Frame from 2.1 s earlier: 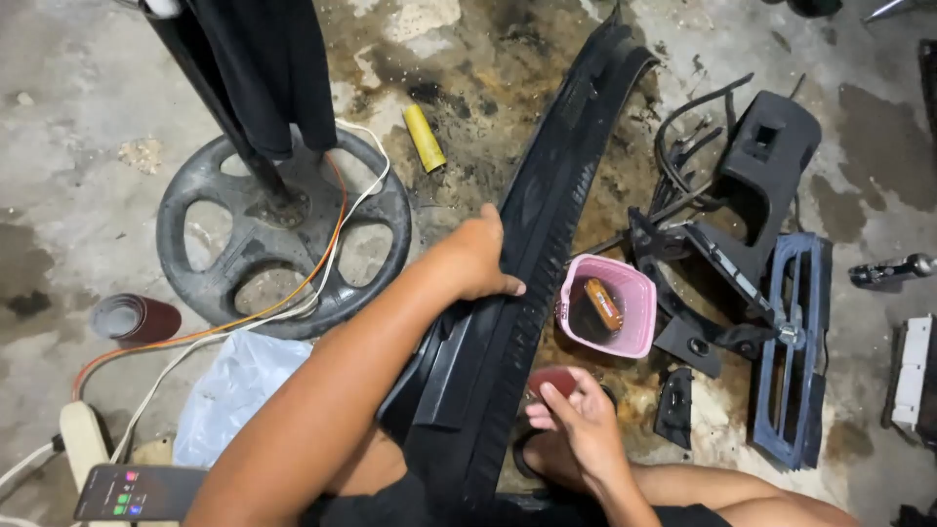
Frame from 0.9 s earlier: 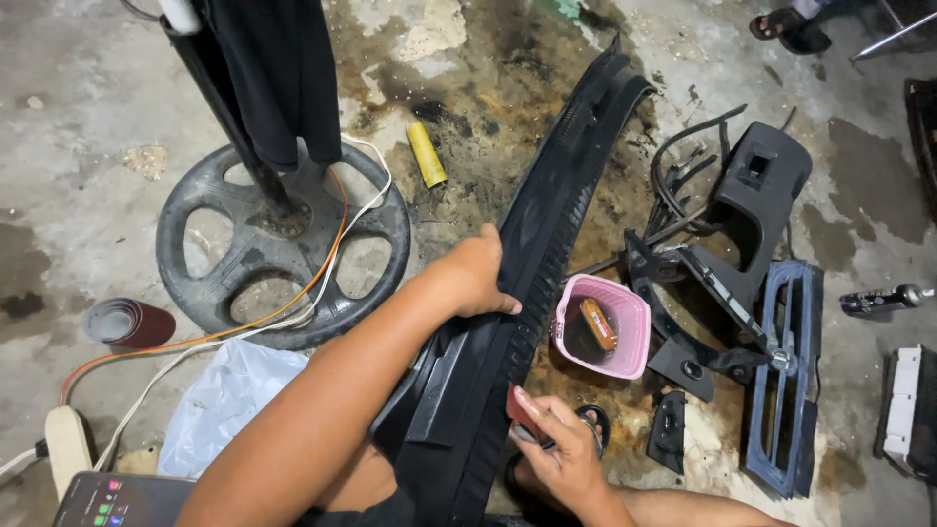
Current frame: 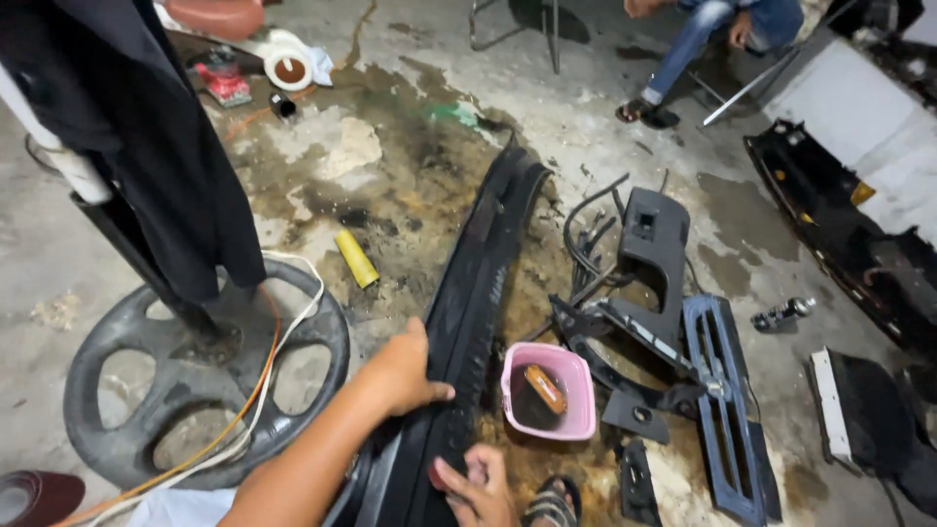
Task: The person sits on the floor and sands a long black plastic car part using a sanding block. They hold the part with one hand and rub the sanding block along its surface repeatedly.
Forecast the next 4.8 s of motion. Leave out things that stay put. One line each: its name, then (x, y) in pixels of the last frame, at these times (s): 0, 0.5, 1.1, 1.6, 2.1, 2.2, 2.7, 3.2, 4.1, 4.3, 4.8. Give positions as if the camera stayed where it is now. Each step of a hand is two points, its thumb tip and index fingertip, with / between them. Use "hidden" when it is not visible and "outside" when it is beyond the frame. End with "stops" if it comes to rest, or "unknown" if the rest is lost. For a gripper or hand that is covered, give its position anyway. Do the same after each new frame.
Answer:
long black plastic car trim panel: (460, 348) (454, 348) (452, 353) (450, 352) (450, 350) (453, 348) (451, 357) (442, 359) (452, 350) stops
folded red-brown sandpaper piece: (441, 474) (450, 488) (454, 495) (445, 479) (446, 482) (443, 478) (439, 481) (535, 413) (535, 388) (509, 426) (469, 454)
right hand: (456, 491)/(439, 466) (460, 511)/(448, 473) (468, 508)/(451, 481) (458, 493)/(442, 465) (465, 497)/(443, 475) (463, 492)/(441, 471) (452, 493)/(435, 472) (538, 418)/(541, 408) (534, 380)/(527, 378) (495, 430)/(493, 420) (448, 458)/(449, 445)

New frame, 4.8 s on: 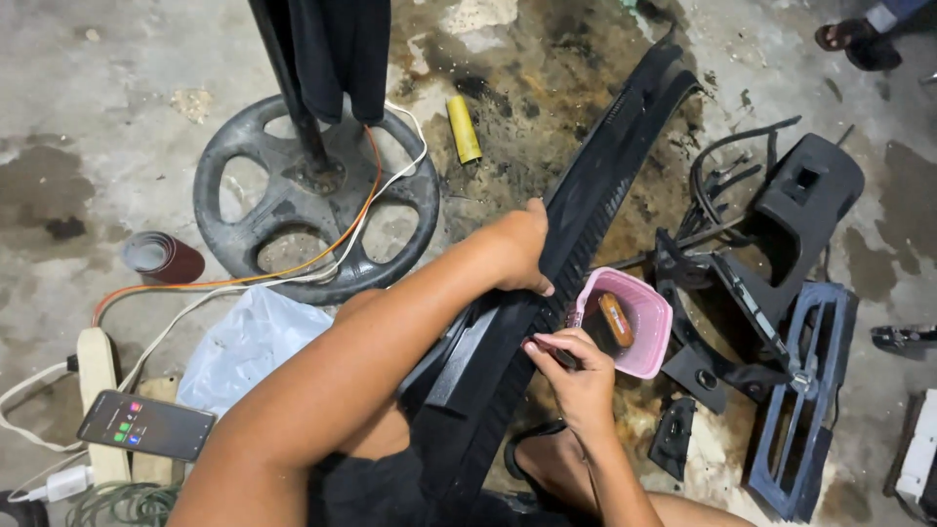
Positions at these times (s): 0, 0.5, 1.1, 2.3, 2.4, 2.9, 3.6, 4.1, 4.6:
folded red-brown sandpaper piece: (550, 351) (555, 365) (553, 367) (539, 349) (537, 348) (537, 349) (544, 362) (582, 384) (570, 386)
left hand: (552, 298)/(532, 222) (547, 297)/(529, 222) (544, 290)/(522, 220) (539, 275)/(512, 219) (537, 279)/(513, 222) (538, 278)/(511, 220) (539, 282)/(514, 222) (542, 285)/(518, 226) (545, 286)/(522, 223)
right hand: (528, 347)/(533, 336) (537, 361)/(543, 352) (535, 362)/(542, 358) (526, 352)/(575, 333) (519, 352)/(565, 329) (521, 355)/(567, 325) (533, 366)/(565, 341) (565, 381)/(569, 375) (564, 391)/(569, 377)

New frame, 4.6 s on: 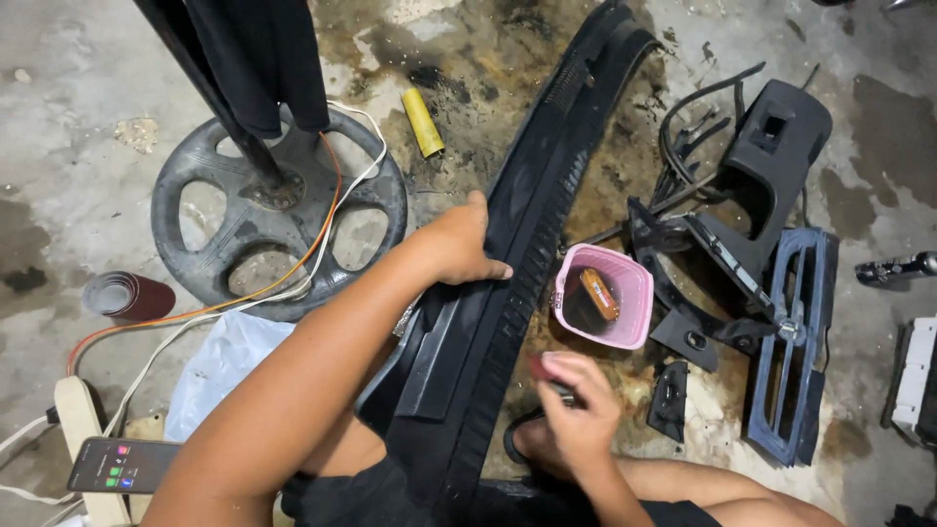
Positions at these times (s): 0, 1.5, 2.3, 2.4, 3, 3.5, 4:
folded red-brown sandpaper piece: (546, 373) (564, 351) (498, 349) (504, 356) (500, 345) (510, 361) (494, 343)
right hand: (541, 378)/(543, 364) (567, 355)/(564, 339) (516, 362)/(501, 343) (524, 372)/(505, 351) (508, 359)/(498, 335) (519, 384)/(514, 353) (505, 353)/(496, 336)

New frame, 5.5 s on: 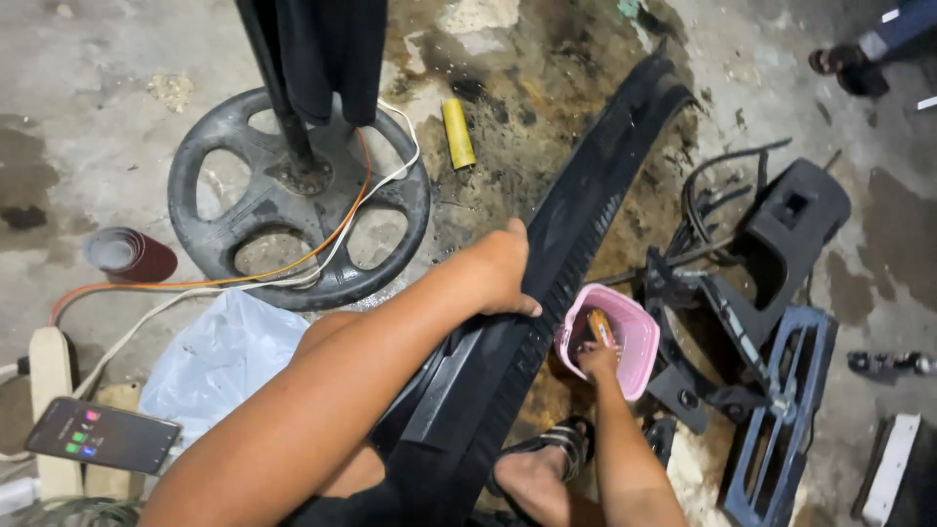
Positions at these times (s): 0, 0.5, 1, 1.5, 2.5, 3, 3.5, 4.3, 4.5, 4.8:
folded red-brown sandpaper piece: (589, 347) (580, 345) (505, 385) (507, 389) (498, 392) (573, 427) (563, 406) (535, 408) (533, 398) (529, 391)
left hand: (537, 307)/(509, 244) (539, 299)/(512, 224) (537, 321)/(519, 229) (537, 321)/(520, 241) (526, 313)/(499, 234) (525, 319)/(499, 253) (528, 313)/(499, 245) stops
right hand: (578, 353)/(585, 340) (585, 345)/(595, 329) (514, 397)/(502, 375) (520, 406)/(507, 382) (507, 402)/(497, 385) (571, 423)/(563, 399) (565, 408)/(560, 388) (534, 412)/(532, 394) (531, 400)/(530, 393) (519, 393)/(524, 389)

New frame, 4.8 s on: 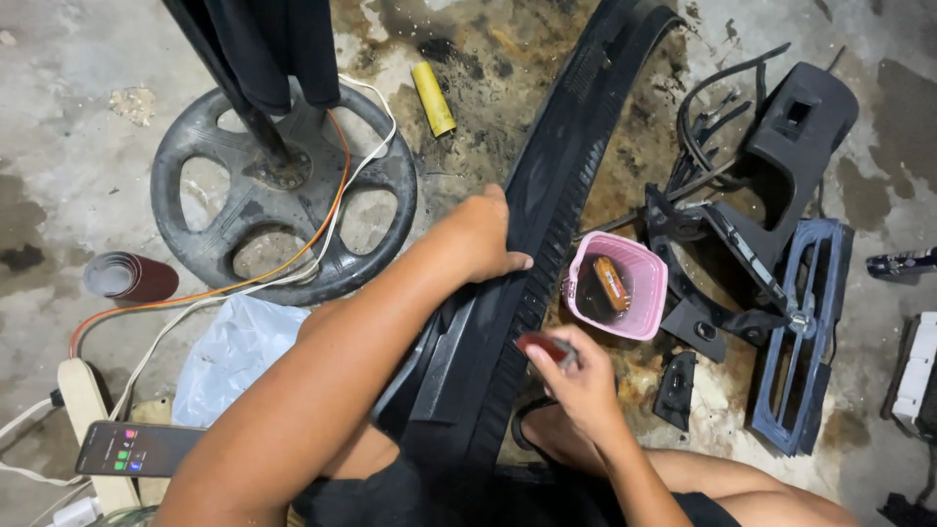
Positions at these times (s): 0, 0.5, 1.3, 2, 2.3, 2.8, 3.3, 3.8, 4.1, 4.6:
folded red-brown sandpaper piece: (540, 346) (536, 347) (603, 308) (585, 302) (591, 301) (580, 318) (538, 325) (539, 336) (542, 343) (538, 327)
left hand: (530, 267)/(492, 205) (529, 261)/(500, 217) (535, 264)/(489, 216) (529, 253)/(482, 215) (533, 243)/(491, 207) (536, 255)/(497, 210) (543, 264)/(507, 206) (535, 266)/(500, 209) stops
right hand: (530, 349)/(535, 345) (522, 345)/(536, 339) (597, 303)/(600, 300) (585, 303)/(587, 295) (595, 293)/(595, 284) (566, 326)/(567, 313) (531, 322)/(529, 318) (539, 337)/(536, 331) (537, 339)/(531, 336) (533, 327)/(528, 326)

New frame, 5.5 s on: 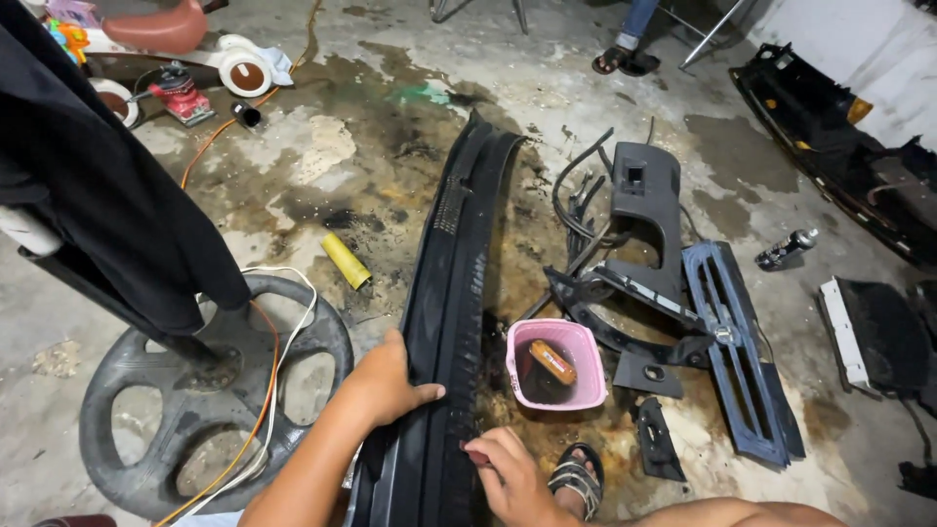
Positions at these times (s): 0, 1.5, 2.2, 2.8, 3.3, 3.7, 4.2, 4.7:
folded red-brown sandpaper piece: (477, 455) (460, 448) (484, 465) (500, 445) (472, 438) (473, 451) (475, 449) (483, 455)
right hand: (480, 455)/(469, 447) (468, 452)/(447, 436) (490, 460)/(470, 447) (487, 446)/(482, 432) (449, 444)/(449, 431) (456, 452)/(454, 439) (460, 446)/(458, 445) (468, 454)/(466, 449)

